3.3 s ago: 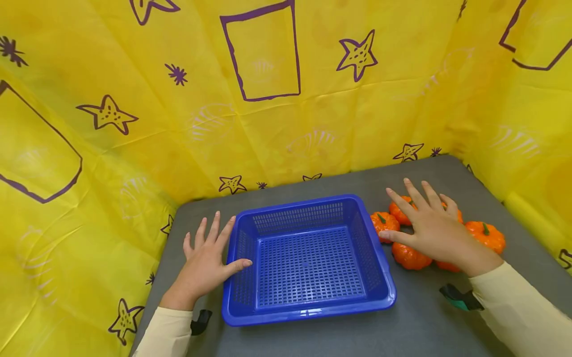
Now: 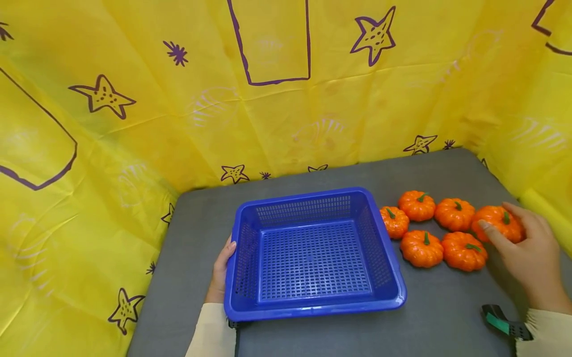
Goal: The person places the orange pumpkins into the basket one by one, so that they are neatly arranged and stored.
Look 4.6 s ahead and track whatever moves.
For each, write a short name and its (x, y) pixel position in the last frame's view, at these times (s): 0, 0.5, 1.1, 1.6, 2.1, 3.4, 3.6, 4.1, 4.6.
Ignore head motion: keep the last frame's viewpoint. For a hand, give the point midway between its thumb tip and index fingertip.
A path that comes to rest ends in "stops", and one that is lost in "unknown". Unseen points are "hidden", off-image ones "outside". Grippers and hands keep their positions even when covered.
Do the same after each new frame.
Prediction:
small orange pumpkin: (498, 225) (470, 212) (416, 208) (385, 201) (357, 196) (292, 206) (284, 206) (266, 209) (259, 210)
right hand: (497, 214) (465, 203) (408, 205) (376, 197) (347, 195) (277, 207) (269, 208) (252, 209) (246, 211)

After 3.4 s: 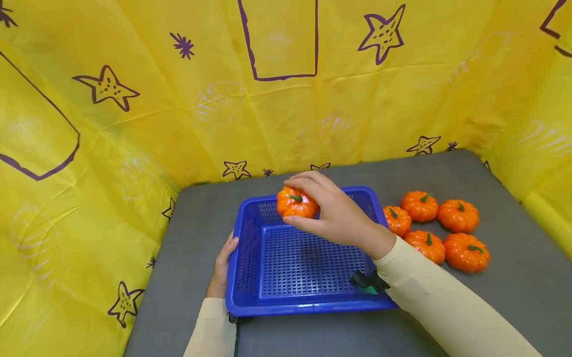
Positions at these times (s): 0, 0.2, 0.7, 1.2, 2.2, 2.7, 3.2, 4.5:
small orange pumpkin: (298, 203) (290, 203) (271, 205) (264, 206) (269, 228) (271, 237) stops
right hand: (282, 204) (274, 204) (256, 206) (250, 208) (258, 229) (259, 237) (260, 237) (267, 214)

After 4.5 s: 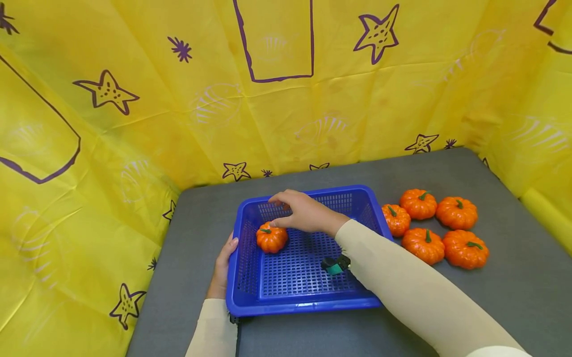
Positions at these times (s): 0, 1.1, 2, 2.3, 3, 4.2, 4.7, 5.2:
right hand: (266, 214) (283, 194) (306, 192) (325, 195) (350, 195) (409, 196) (438, 199) (465, 208)

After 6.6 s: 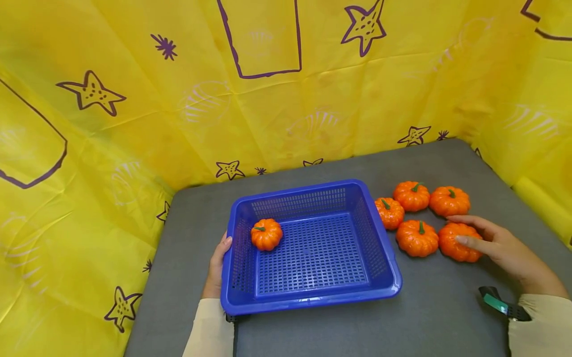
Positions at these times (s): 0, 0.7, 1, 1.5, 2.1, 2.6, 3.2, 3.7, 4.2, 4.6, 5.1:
small orange pumpkin: (460, 242) (461, 243) (461, 241) (463, 238) (465, 236) (467, 235) (463, 233) (459, 230) (458, 227) (455, 225) (448, 223)
right hand: (453, 229) (455, 230) (457, 228) (459, 224) (462, 222) (464, 220) (460, 221) (457, 220) (457, 216) (455, 215) (448, 212)

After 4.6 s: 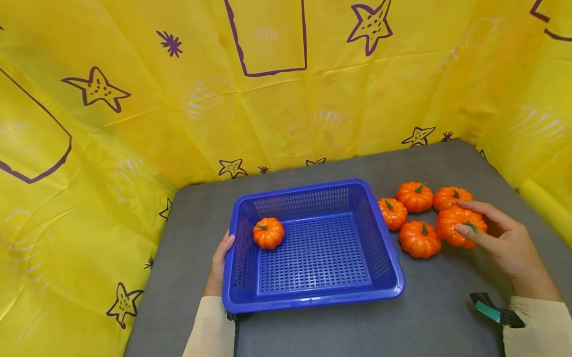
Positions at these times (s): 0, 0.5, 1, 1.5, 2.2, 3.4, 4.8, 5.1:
small orange pumpkin: (460, 227) (453, 225) (442, 225) (434, 227) (414, 227) (369, 232) (319, 252) (307, 259)
right hand: (459, 217) (453, 214) (442, 216) (434, 219) (410, 221) (360, 231) (307, 250) (294, 256)

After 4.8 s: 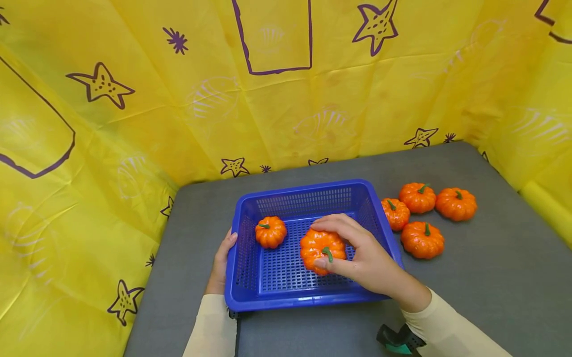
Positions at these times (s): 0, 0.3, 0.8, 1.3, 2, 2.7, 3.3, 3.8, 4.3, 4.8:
small orange pumpkin: (324, 251) (311, 257) (294, 257) (269, 268) (260, 277) (267, 278) stops
right hand: (311, 249) (298, 255) (279, 254) (253, 266) (247, 274) (257, 275) (257, 276) (246, 274) (255, 272) (273, 262)

